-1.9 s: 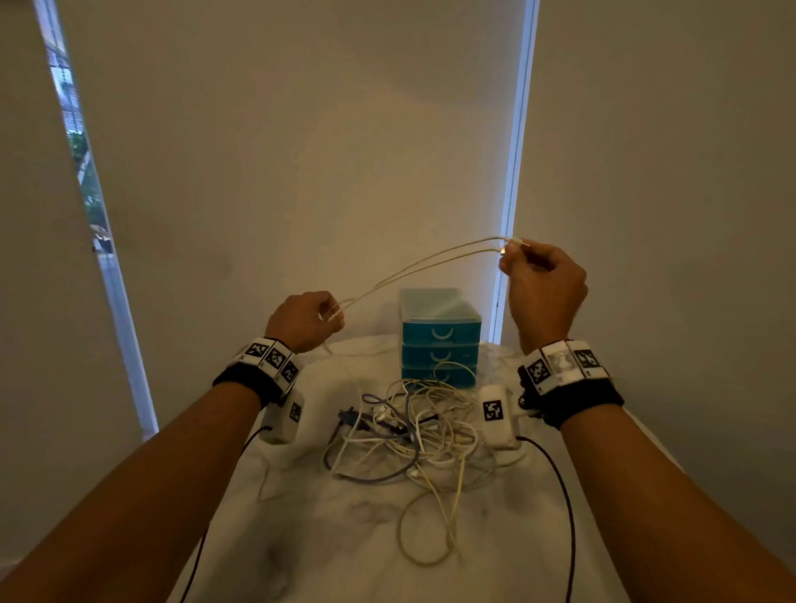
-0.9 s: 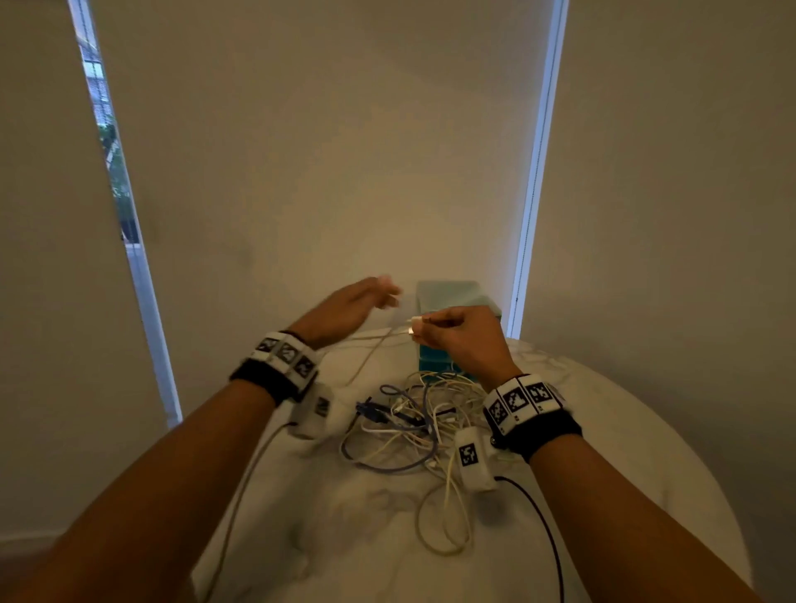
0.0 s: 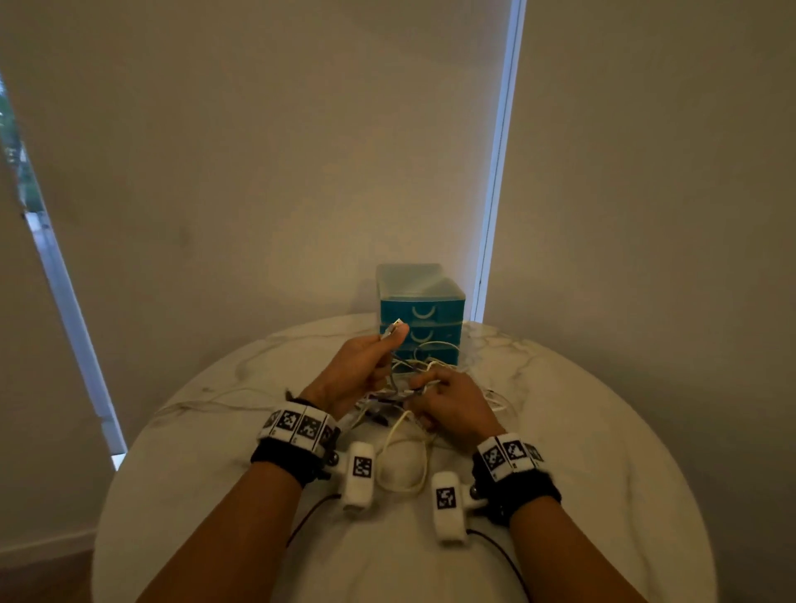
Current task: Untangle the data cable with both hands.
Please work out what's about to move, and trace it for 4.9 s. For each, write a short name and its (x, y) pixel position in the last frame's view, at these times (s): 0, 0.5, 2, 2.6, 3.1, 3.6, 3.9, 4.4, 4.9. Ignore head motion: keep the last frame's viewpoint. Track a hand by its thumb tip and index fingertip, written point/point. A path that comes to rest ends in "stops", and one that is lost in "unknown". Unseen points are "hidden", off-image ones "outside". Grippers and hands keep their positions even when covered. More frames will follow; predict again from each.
white data cables: (391, 331) (385, 352) (483, 325) (451, 320) (417, 280) (443, 350) (443, 331) (436, 328) (445, 314)
tangle of white cables: (410, 398) (414, 410) (430, 398) (430, 399) (420, 371) (435, 390) (428, 369) (428, 384) (429, 378)
left hand: (406, 329)/(385, 350) (404, 332)/(385, 356) (409, 354)/(400, 341) (429, 350)/(432, 351) (392, 308)/(399, 308) (451, 377)/(430, 332) (405, 342)/(387, 334) (433, 362)/(427, 349) (428, 357)/(429, 349)
right hand: (407, 406)/(410, 392) (409, 417)/(400, 417) (510, 321)/(507, 319) (490, 325)/(475, 317) (461, 365)/(444, 341) (453, 341)/(452, 336) (475, 326)/(475, 326) (474, 323)/(456, 319) (490, 314)/(471, 306)

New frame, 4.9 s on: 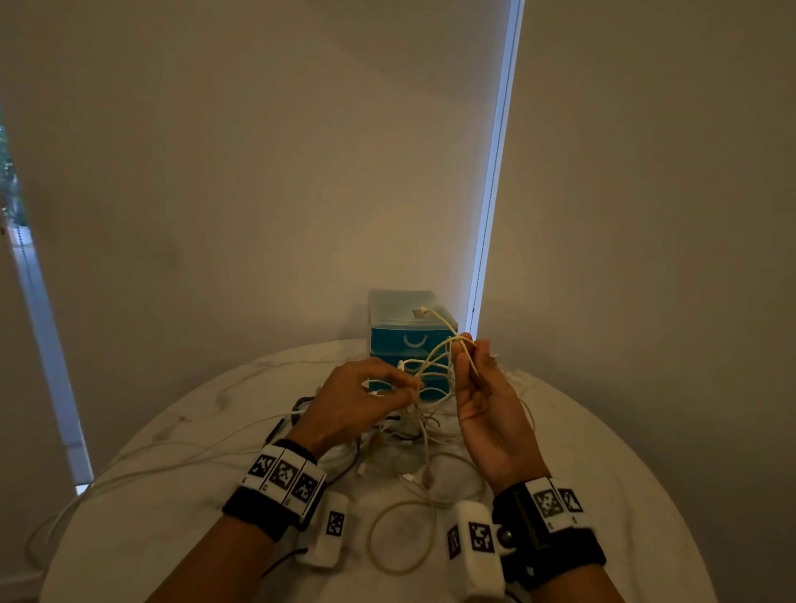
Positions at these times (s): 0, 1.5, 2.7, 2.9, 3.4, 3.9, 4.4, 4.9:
white data cables: (438, 348) (473, 324) (347, 342) (351, 312) (285, 331) (207, 258) (366, 309) (373, 321)
tangle of white cables: (420, 423) (420, 415) (403, 423) (409, 435) (393, 445) stops
left hand: (419, 393)/(421, 384) (352, 333)/(331, 311) (177, 319)/(207, 314) (147, 311)/(175, 303) (149, 234)/(197, 256) (137, 172)/(189, 198) (390, 302)/(387, 293) (395, 313)/(379, 296)
right hand: (484, 350)/(464, 341) (479, 345)/(464, 340) (463, 320)/(455, 318) (489, 287)/(475, 282) (546, 226)/(532, 217) (342, 373)/(326, 376) (378, 279)/(380, 270) (379, 298)/(388, 287)

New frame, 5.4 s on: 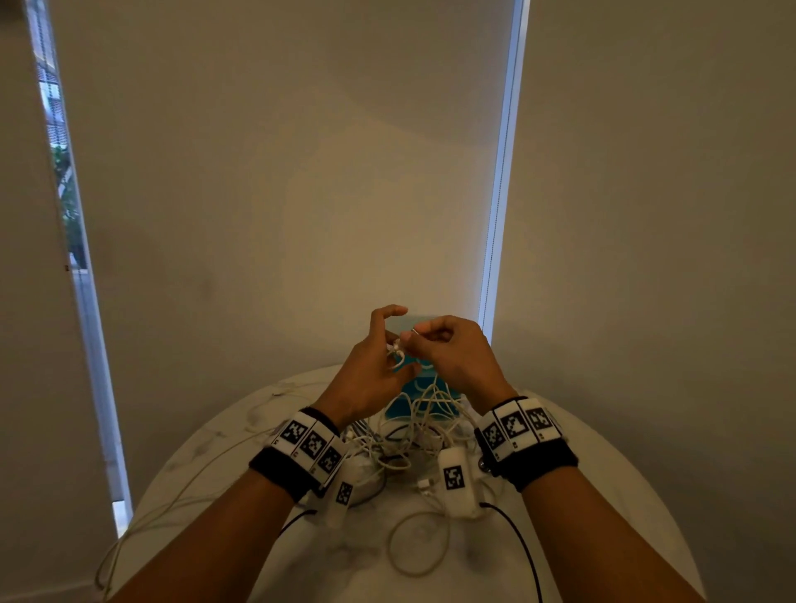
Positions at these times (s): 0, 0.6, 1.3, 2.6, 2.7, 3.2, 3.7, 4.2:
white data cables: (398, 349) (407, 353) (391, 341) (381, 341) (376, 318) (328, 305) (313, 397) (372, 351)
left hand: (421, 364)/(404, 308) (425, 397)/(429, 313) (388, 367)/(384, 280) (372, 364)/(384, 307) (346, 365)/(363, 343) (192, 349)/(191, 349) (190, 462)/(167, 417) (371, 324)/(378, 358)
right hand: (407, 332)/(416, 332) (407, 330)/(405, 355) (394, 334)/(393, 327) (394, 316)/(399, 317) (407, 293)/(414, 290) (460, 263)/(468, 258) (378, 337)/(380, 331) (375, 344)/(380, 342)

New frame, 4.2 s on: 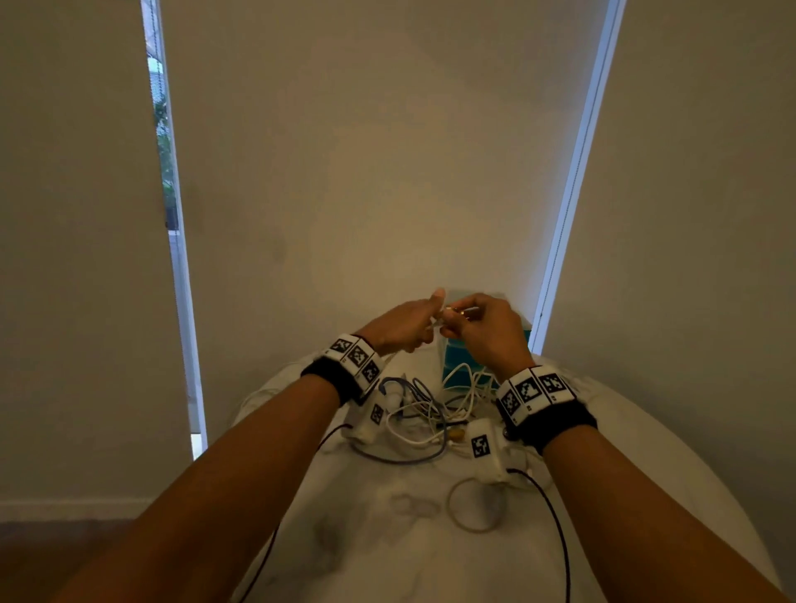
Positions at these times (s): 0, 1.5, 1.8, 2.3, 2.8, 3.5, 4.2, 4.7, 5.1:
white data cables: (440, 318) (431, 333) (421, 351) (463, 382) (464, 404) (466, 348) (471, 370) (463, 376) (459, 384)
dark gray data cable: (410, 420) (448, 373) (445, 384) (475, 401) (507, 375) (465, 388) (482, 370) (470, 384) (469, 389)
tangle of white cables: (454, 410) (492, 386) (490, 392) (510, 403) (510, 415) stops
left hand: (443, 292)/(445, 327) (450, 327)/(436, 351) (439, 328)/(448, 352) (478, 388)/(481, 395) (484, 421)/(492, 408) (458, 347)/(471, 340) (466, 355)/(483, 359) (459, 363)/(459, 387) (461, 368)/(459, 393)
right hand: (444, 312)/(449, 310) (503, 370)/(493, 389) (484, 373)/(478, 379) (513, 362)/(492, 371) (511, 374)/(508, 361) (464, 387)/(466, 373) (491, 367)/(495, 356) (481, 388)/(482, 369) (470, 398)/(468, 382)

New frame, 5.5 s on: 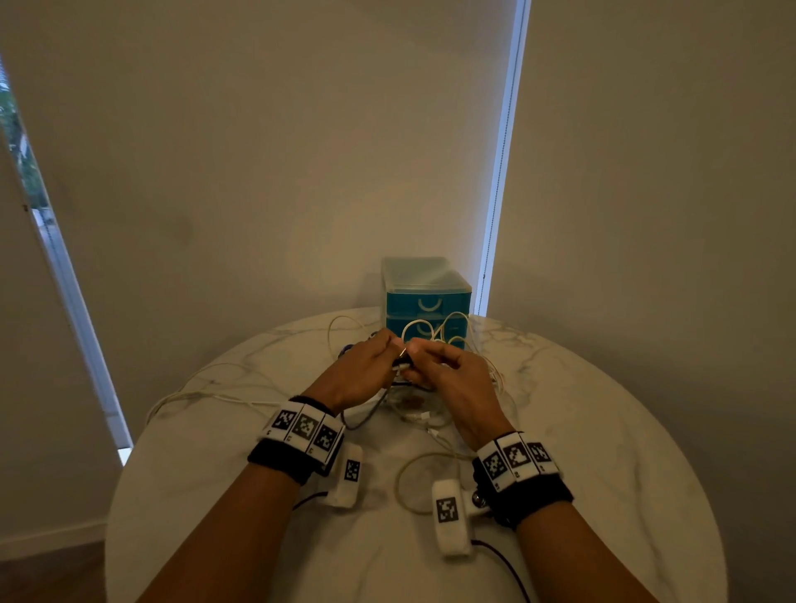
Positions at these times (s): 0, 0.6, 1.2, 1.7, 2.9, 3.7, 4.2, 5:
white data cables: (403, 352) (406, 353) (405, 254) (405, 266) (349, 275) (384, 267) (371, 288) (391, 287)
dark gray data cable: (393, 373) (399, 371) (399, 259) (362, 249) (371, 282) (423, 227) (408, 232) (430, 196)
tangle of white cables: (429, 392) (429, 392) (429, 392) (429, 392) (429, 392) (429, 392) (429, 392) (406, 351)
left hand: (400, 335)/(402, 354) (402, 334)/(410, 340) (340, 298)/(331, 307) (339, 265)/(335, 278) (361, 218)/(372, 256) (398, 305)/(397, 299) (392, 261)/(397, 262) (414, 293)/(400, 274)
right hand: (418, 347)/(414, 342) (414, 333)/(407, 352) (524, 175)/(511, 198) (516, 284)/(509, 294) (322, 321)/(352, 318) (410, 242)/(397, 263) (385, 318)/(401, 305) (410, 241)/(412, 248)

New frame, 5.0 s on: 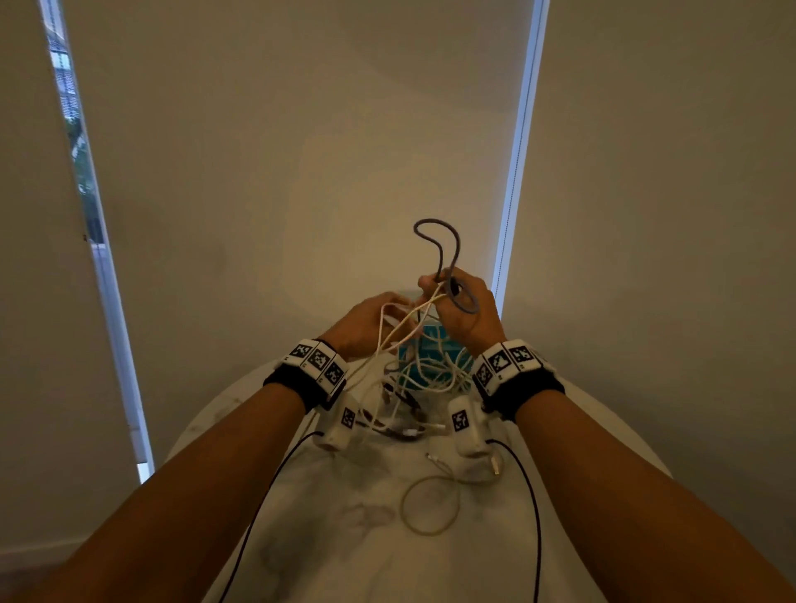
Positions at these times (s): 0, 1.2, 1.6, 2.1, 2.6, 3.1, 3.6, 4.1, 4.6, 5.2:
white data cables: (404, 321) (409, 317) (409, 353) (422, 398) (449, 351) (355, 394) (367, 326) (437, 311) (435, 313) (440, 296)
dark gray data cable: (442, 242) (405, 267) (375, 309) (367, 341) (392, 394) (345, 413) (354, 329) (386, 352) (418, 321) (451, 290)
tangle of white cables: (417, 379) (428, 391) (429, 404) (429, 434) stops
left hand: (425, 327)/(413, 308) (417, 330)/(421, 318) (412, 326)/(411, 327) (350, 267)/(346, 274) (307, 285)/(303, 280) (327, 289)/(330, 289) (344, 311)/(357, 293) (441, 304)/(437, 332) (427, 296)/(433, 318) (445, 301)/(452, 307)
right hand: (423, 281)/(424, 287) (431, 280)/(435, 295) (418, 328)/(427, 343) (441, 383)/(452, 366) (474, 256)/(482, 270) (414, 324)/(411, 293) (393, 250)/(400, 253) (461, 252)/(456, 253) (460, 253)/(446, 262) (455, 269)/(448, 269)

